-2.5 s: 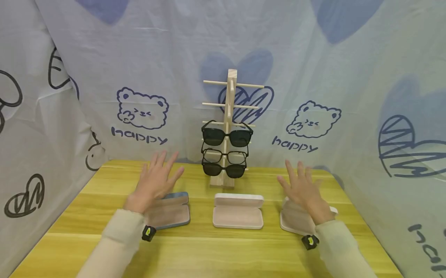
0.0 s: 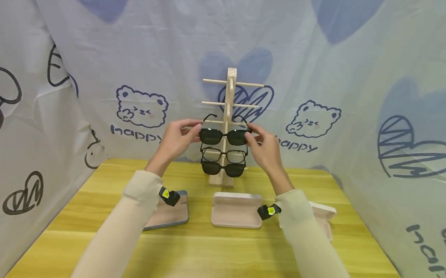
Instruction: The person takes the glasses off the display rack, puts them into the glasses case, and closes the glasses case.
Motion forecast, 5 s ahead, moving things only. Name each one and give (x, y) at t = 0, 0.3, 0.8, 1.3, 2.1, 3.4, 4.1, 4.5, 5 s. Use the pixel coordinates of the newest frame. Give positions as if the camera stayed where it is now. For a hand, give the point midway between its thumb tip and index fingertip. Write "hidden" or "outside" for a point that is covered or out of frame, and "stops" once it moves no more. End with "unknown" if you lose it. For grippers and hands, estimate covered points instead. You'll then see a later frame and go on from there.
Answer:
black sunglasses: (224, 136) (223, 139) (225, 149) (225, 157) (225, 174) (225, 186) stops
left hand: (202, 125) (200, 128) (200, 139) (200, 149) (201, 163) (201, 174) stops
right hand: (244, 129) (244, 132) (247, 139) (248, 147) (249, 160) (245, 174) (240, 180) stops

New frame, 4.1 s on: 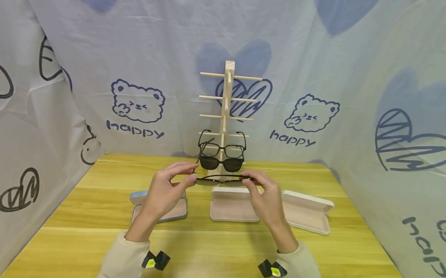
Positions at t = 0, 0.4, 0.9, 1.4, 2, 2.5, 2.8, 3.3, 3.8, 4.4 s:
black sunglasses: (222, 181) (221, 183) (221, 184) (220, 185) (220, 186) (219, 188) (217, 190) (212, 195) (202, 198) (192, 201)
left hand: (197, 169) (197, 171) (197, 171) (196, 172) (199, 177) (199, 180) (197, 181) (192, 184) (182, 185) (173, 191)
right hand: (239, 175) (239, 175) (238, 177) (237, 178) (237, 177) (235, 178) (234, 179) (228, 184) (219, 188) (210, 190)

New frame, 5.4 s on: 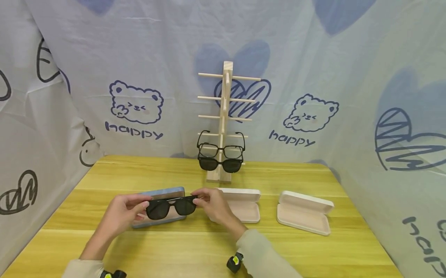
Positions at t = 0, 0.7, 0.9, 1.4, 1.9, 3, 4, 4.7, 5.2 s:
black sunglasses: (171, 206) (166, 206) (165, 206) (163, 207) (159, 209) stops
left hand: (153, 198) (149, 200) (147, 200) (144, 202) (140, 203) (140, 205) (140, 205) (141, 206) (135, 205)
right hand: (193, 194) (187, 194) (187, 195) (184, 196) (181, 197) (180, 198) (182, 197) stops

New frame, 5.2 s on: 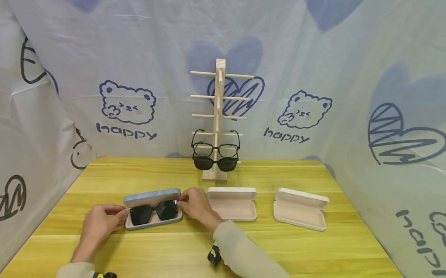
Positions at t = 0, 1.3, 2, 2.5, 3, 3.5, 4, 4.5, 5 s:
left hand: (130, 207) (131, 193) (134, 198) (136, 203) (136, 209) (138, 209) (158, 184) (177, 166) (186, 151)
right hand: (180, 198) (175, 189) (175, 196) (176, 200) (177, 203) (177, 204) (189, 193) (222, 173) (239, 158)

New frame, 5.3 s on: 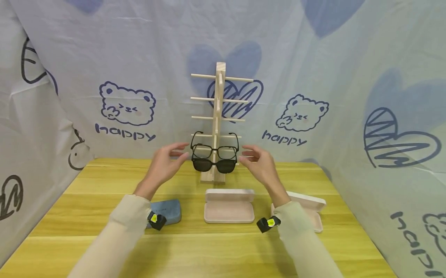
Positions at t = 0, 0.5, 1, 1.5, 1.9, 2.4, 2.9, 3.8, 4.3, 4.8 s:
black-framed clear glasses: (215, 151) (215, 151) (215, 150) (215, 151) (213, 154) (215, 161) (215, 167) (215, 179) stops
left hand: (189, 149) (196, 144) (198, 145) (196, 145) (194, 149) (194, 154) (194, 161) (190, 171) (188, 167) (190, 170)
right hand: (238, 151) (234, 148) (233, 147) (234, 146) (233, 148) (236, 153) (239, 157) (237, 167) (235, 169) (234, 174)

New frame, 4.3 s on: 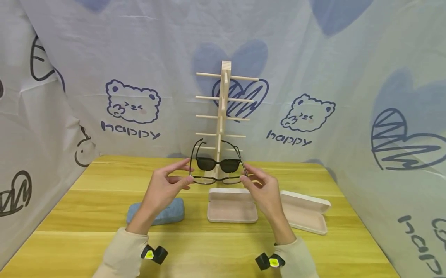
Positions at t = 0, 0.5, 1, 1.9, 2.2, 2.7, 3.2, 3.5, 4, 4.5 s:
black-framed clear glasses: (218, 180) (219, 182) (220, 183) (220, 184) (220, 184) (220, 186) (224, 194) (227, 200) (231, 204) (233, 206)
left hand: (192, 166) (194, 169) (195, 170) (196, 174) (198, 175) (199, 178) (202, 187) (205, 192) (210, 197) (213, 199)
right hand: (240, 169) (238, 173) (237, 176) (238, 176) (238, 176) (239, 178) (242, 185) (245, 193) (248, 198) (250, 200)

